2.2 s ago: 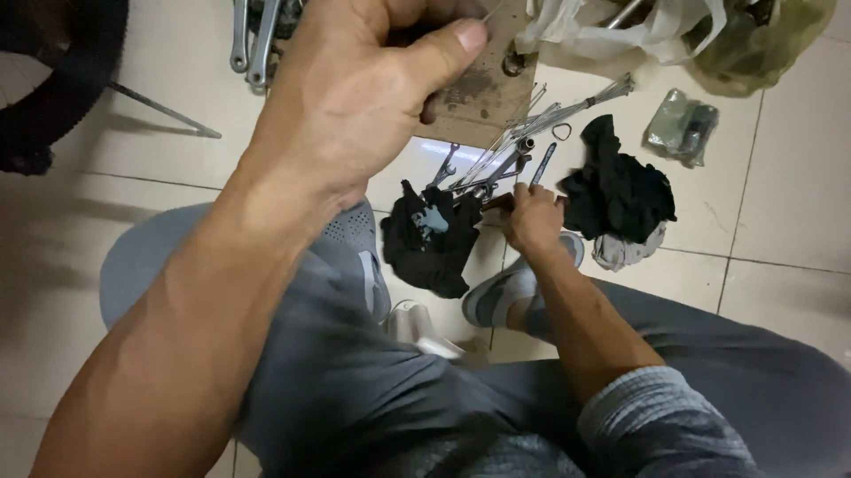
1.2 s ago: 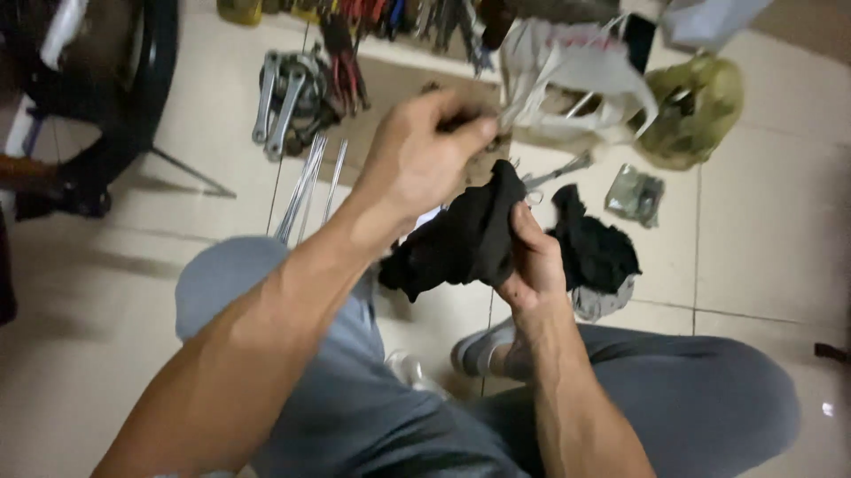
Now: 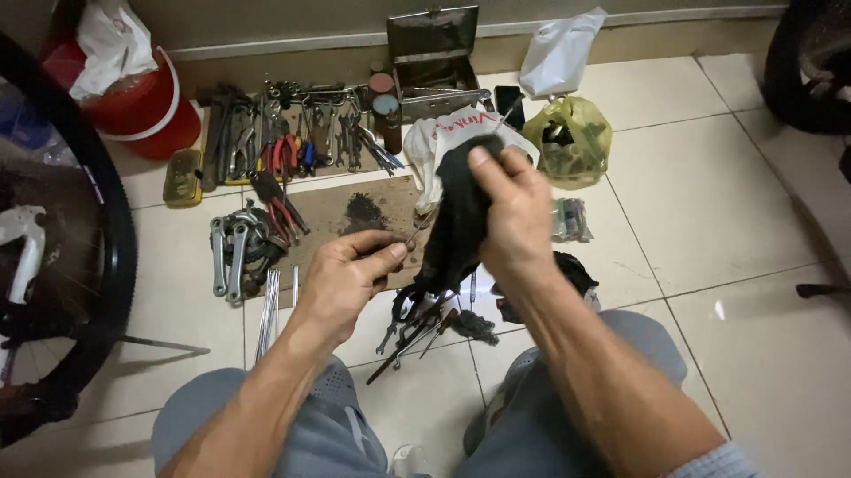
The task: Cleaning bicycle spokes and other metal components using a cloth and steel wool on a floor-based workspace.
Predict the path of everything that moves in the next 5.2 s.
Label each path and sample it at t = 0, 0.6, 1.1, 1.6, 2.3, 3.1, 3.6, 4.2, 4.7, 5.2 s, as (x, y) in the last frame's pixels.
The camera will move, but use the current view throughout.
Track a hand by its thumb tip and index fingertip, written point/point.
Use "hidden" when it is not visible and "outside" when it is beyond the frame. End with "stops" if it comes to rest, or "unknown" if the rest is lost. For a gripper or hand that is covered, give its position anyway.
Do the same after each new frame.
black cloth rag: (456, 219) (463, 213) (415, 239) (454, 211) (359, 294) (306, 356) (296, 357) (390, 265) (431, 244) (424, 245)
thin metal bicycle spoke: (431, 224) (446, 208) (478, 158) (423, 191) (395, 207) (343, 216) (328, 221) (374, 225) (406, 221) (395, 227)
left hand: (405, 249)/(408, 238) (405, 256)/(409, 253) (393, 235)/(381, 212) (376, 227)/(359, 208) (381, 184)/(392, 183) (336, 178)/(326, 163) (307, 170)/(295, 142) (384, 213)/(389, 197) (398, 234)/(407, 220) (385, 234)/(392, 227)
right hand: (461, 149)/(465, 153) (507, 118)/(506, 124) (417, 189)/(420, 191) (488, 126)/(488, 131) (385, 229)/(390, 233) (374, 302)/(384, 307) (368, 321)/(378, 329) (427, 189)/(434, 194) (464, 164)/(469, 169) (457, 174)/(454, 175)

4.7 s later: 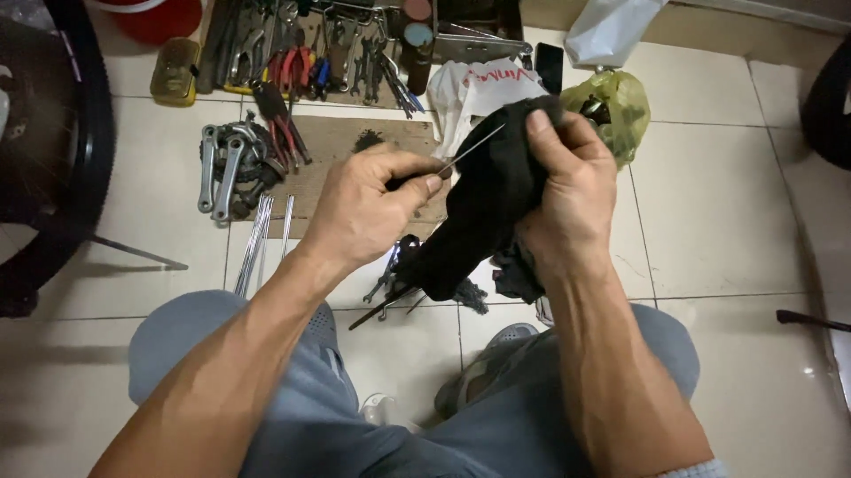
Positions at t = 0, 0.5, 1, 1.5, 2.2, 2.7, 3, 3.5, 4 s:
black cloth rag: (484, 197) (481, 196) (470, 197) (461, 210) (465, 225) (425, 242) (430, 231) (426, 229) (433, 243)
thin metal bicycle spoke: (445, 165) (431, 169) (421, 169) (378, 188) (313, 171) (312, 188) (292, 184) (305, 162) (415, 96)
left hand: (434, 178)/(446, 164) (419, 176)/(428, 168) (409, 171)/(416, 179) (406, 189)/(411, 181) (402, 170)/(382, 175) (406, 184)/(405, 188) (389, 178)/(391, 187) (394, 166)/(393, 171) (425, 162)/(432, 152)
right hand: (531, 110)/(533, 117) (517, 121)/(513, 122) (509, 129)/(507, 130) (492, 179)/(503, 176) (495, 173)/(490, 154) (441, 199)/(435, 204) (449, 195)/(449, 191) (440, 197)/(435, 186) (422, 192)/(425, 185)

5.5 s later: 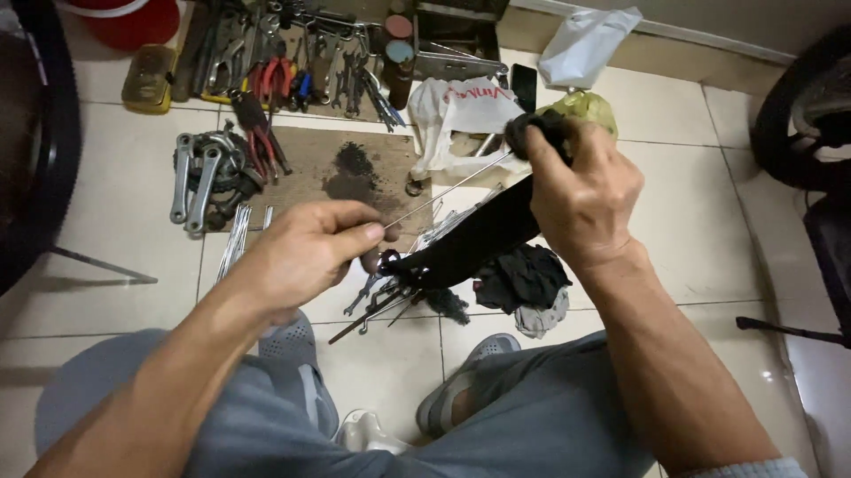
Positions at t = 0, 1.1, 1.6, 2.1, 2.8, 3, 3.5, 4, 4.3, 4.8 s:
black cloth rag: (489, 226) (446, 223) (464, 235) (423, 237) (455, 201) (438, 226) (472, 205) (496, 199) (498, 201) (493, 210)
thin metal bicycle spoke: (459, 183) (441, 191) (423, 177) (459, 176) (459, 109) (494, 97) (480, 141) (488, 162) stops
left hand: (374, 232)/(393, 233) (370, 214)/(388, 211) (346, 215)/(357, 190) (368, 211)/(391, 209) (399, 190)/(408, 183) (418, 191)/(423, 177) (429, 206)/(435, 188) (431, 222)/(439, 206) stops
right hand: (543, 145)/(523, 139) (443, 205)/(428, 194) (493, 140)/(484, 144) (438, 207)/(421, 197) (468, 154)/(477, 131) (443, 150)/(455, 132) (507, 111)/(505, 98) (548, 89)/(550, 91) (542, 99)/(538, 100) (536, 105)/(539, 103)

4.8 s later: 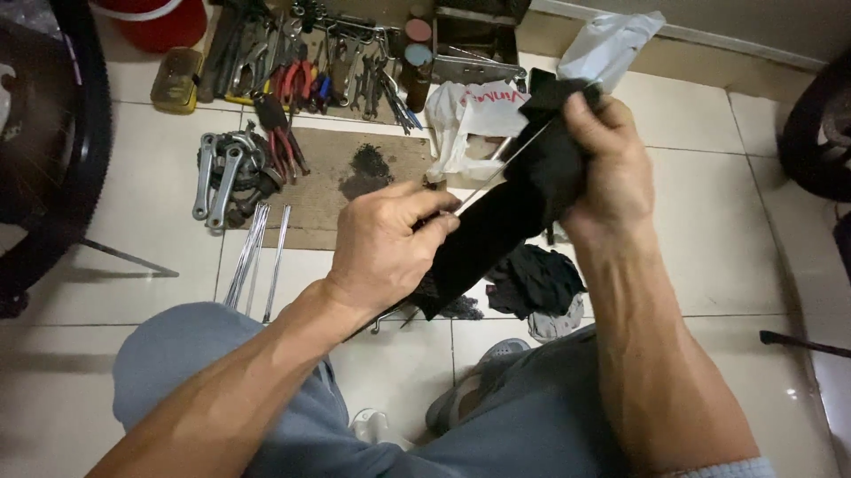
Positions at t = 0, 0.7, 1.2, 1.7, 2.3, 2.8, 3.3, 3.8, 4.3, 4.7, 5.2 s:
black cloth rag: (512, 206) (466, 248) (451, 309) (438, 265) (429, 304) (434, 277) (437, 259) (431, 274) (429, 293) (422, 297) (435, 285)
thin metal bicycle spoke: (508, 162) (467, 209) (407, 159) (416, 153) (383, 132) (384, 109) (434, 157) (430, 139) (414, 112) (403, 111) (362, 126)
left hand: (449, 217)/(458, 202) (475, 144)/(463, 138) (394, 95)/(388, 85) (411, 107)/(411, 100) (363, 70)/(373, 57) (374, 65)/(370, 52) (440, 124)/(437, 108) (431, 112)/(430, 100) (425, 106)/(428, 97) (415, 113)/(424, 102) (372, 81)/(353, 51)
right hand: (557, 102)/(561, 100) (452, 185)/(458, 179) (440, 284)/(445, 289) (432, 232)/(437, 223) (408, 267)/(411, 257) (423, 213)/(428, 211) (421, 202)/(429, 193) (417, 217)/(435, 204) (418, 249)/(427, 240) (412, 260)/(420, 248) (446, 244)/(456, 233)

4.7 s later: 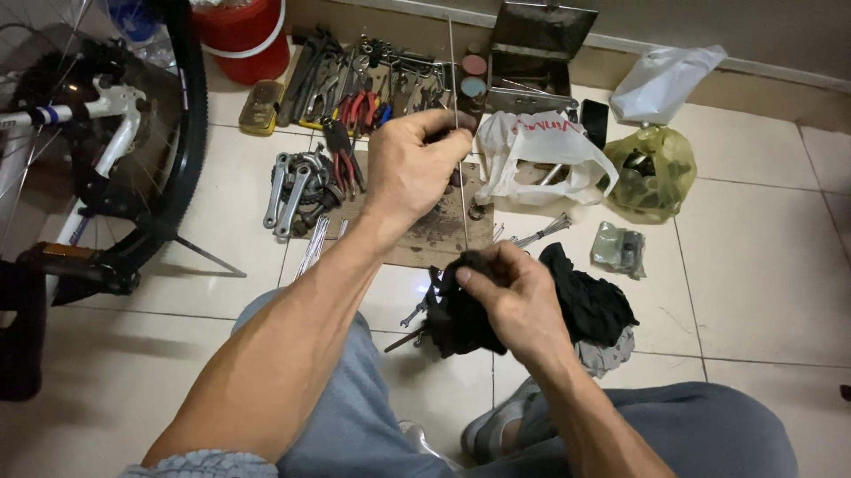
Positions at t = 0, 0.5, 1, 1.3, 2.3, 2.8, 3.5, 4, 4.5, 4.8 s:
black cloth rag: (463, 312) (475, 303) (441, 353) (440, 347) (442, 328) (441, 347) (447, 359) stops
thin metal bicycle spoke: (457, 139) (418, 152) (305, 280) (329, 265) (335, 268) (335, 268) (335, 268) (335, 268) hidden hidden
thin metal bicycle spoke: hidden hidden hidden hidden (475, 268) (475, 268) (478, 258) (465, 210) (463, 151) (495, 115)
grey steel wool pad: (501, 331) (501, 331) (501, 331) (501, 331) (501, 331) (501, 331) (501, 335) (498, 326) (512, 304) (541, 181)
left hand: (467, 141)/(476, 132) (430, 113)/(414, 88) (325, 251)/(323, 246) (335, 263)/(331, 265) (441, 278)/(437, 274) (456, 292)/(451, 295) (470, 271)/(471, 269) (463, 232)/(463, 228) (428, 207)/(432, 202) (460, 192)/(465, 182)
right hand: (456, 274)/(464, 265) (489, 262)/(499, 253) (459, 361)/(464, 364) (445, 377)/(451, 379) (431, 351)/(446, 330) (443, 352)/(453, 352) (502, 338)/(497, 319) (498, 325)/(505, 314) (508, 303)/(523, 293) (538, 187)/(553, 148)

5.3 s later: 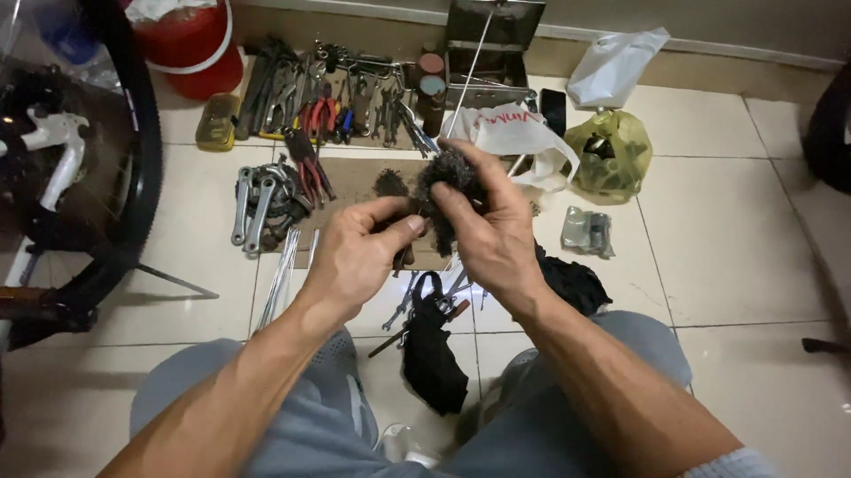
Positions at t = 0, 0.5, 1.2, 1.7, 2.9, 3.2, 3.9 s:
thin metal bicycle spoke: (455, 119) (486, 181) (477, 156) (487, 187) (488, 174) (477, 154) (496, 194)
grey steel wool pad: (448, 193) (534, 137) (473, 187) (552, 138) (497, 185) (473, 203) (555, 165)
left hand: (420, 217)/(426, 211) (425, 265)/(434, 245) (418, 237)/(431, 226) (422, 260)/(434, 246) (424, 253)/(430, 244) (445, 248)/(451, 235) (447, 245)/(457, 239)
right hand: (449, 183)/(454, 136) (531, 111)/(563, 93) (461, 174)/(481, 142) (553, 101)/(582, 113) (491, 163)/(511, 133) (461, 186)/(485, 149) (560, 139)/(581, 115)

